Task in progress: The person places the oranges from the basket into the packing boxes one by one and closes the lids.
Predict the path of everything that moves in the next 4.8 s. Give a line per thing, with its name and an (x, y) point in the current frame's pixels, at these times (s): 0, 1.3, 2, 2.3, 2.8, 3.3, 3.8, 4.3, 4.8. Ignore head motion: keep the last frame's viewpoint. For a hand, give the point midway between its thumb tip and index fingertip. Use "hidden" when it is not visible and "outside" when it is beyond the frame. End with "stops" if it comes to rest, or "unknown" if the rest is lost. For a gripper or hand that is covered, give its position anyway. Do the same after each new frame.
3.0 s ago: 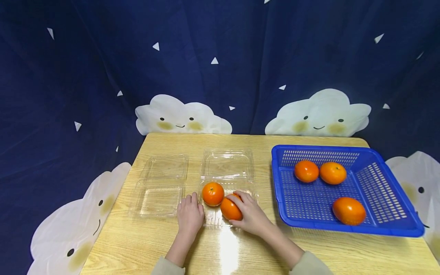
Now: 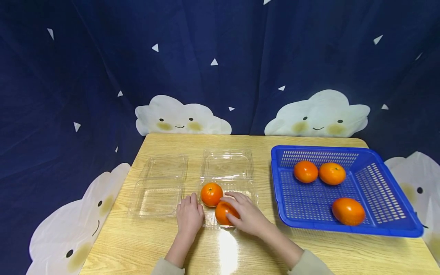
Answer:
orange: (349, 212) (349, 212) (349, 212) (349, 212) (349, 212) (349, 212) (342, 211) stops
right hand: (225, 206) (286, 180) (317, 185) (327, 187) (337, 191) (342, 195) (338, 197) stops

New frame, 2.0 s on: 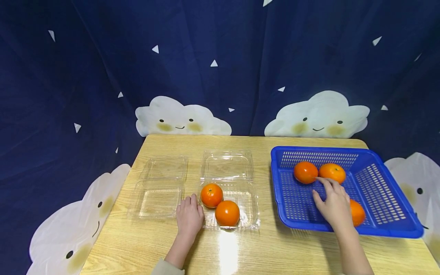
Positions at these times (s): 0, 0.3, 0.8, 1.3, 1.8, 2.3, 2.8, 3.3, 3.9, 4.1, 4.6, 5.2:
orange: (353, 212) (353, 212) (353, 212) (353, 212) (342, 211) (340, 209) (339, 210) (332, 200) (322, 190) (319, 188) (306, 184) (289, 181)
right hand: (317, 185) (327, 188) (337, 192) (341, 195) (338, 198) (338, 199) (336, 200) (331, 191) (324, 184) (320, 182) (307, 179) (291, 177)

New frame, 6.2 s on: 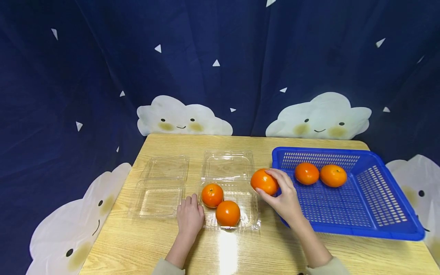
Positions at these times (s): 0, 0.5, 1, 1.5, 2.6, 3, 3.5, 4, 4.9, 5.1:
orange: (265, 183) (251, 188) (247, 190) (245, 192) (243, 195) stops
right hand: (264, 182) (249, 188) (244, 189) (241, 191) (238, 193) (238, 193) (237, 193) (237, 190) (244, 167) (246, 165)

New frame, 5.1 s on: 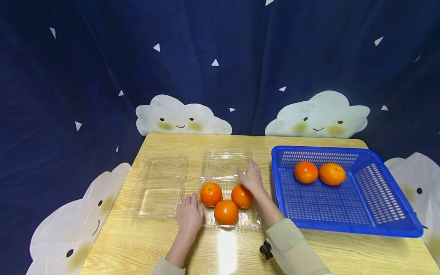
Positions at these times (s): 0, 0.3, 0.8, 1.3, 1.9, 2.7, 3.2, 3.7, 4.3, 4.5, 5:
right hand: (245, 164) (248, 164) (249, 165) (250, 165) (254, 157) (253, 146) (254, 146) (255, 151) (256, 158) (256, 161) (257, 171)

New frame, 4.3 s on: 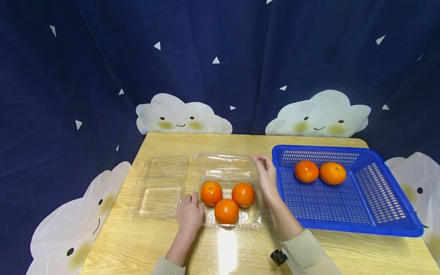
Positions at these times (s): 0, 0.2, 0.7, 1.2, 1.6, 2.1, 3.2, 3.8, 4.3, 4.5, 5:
clear plastic clamshell box: (228, 193) (229, 194) (229, 198) (228, 200) stops
left hand: (200, 199) (200, 198) (200, 199) (199, 198) (195, 193) (190, 189) (202, 201) (202, 205) (203, 206) (203, 206) (197, 207)
right hand: (257, 158) (257, 160) (258, 170) (258, 179) (258, 185) (257, 191) (252, 205) (251, 210) (250, 213) (250, 215) (256, 211)

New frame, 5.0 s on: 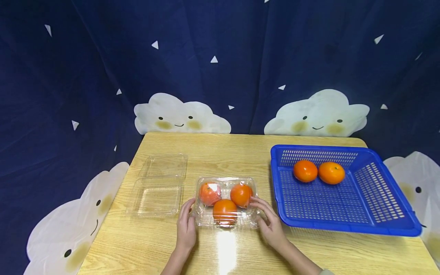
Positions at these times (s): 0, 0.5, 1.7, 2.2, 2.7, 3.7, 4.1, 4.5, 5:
left hand: (196, 207) (196, 209) (196, 221) (196, 220) (196, 221) (197, 207) (206, 210) (210, 211) (212, 206)
right hand: (255, 211) (260, 208) (257, 226) (257, 227) (257, 227) (257, 211) (249, 210) (243, 213) (243, 207)

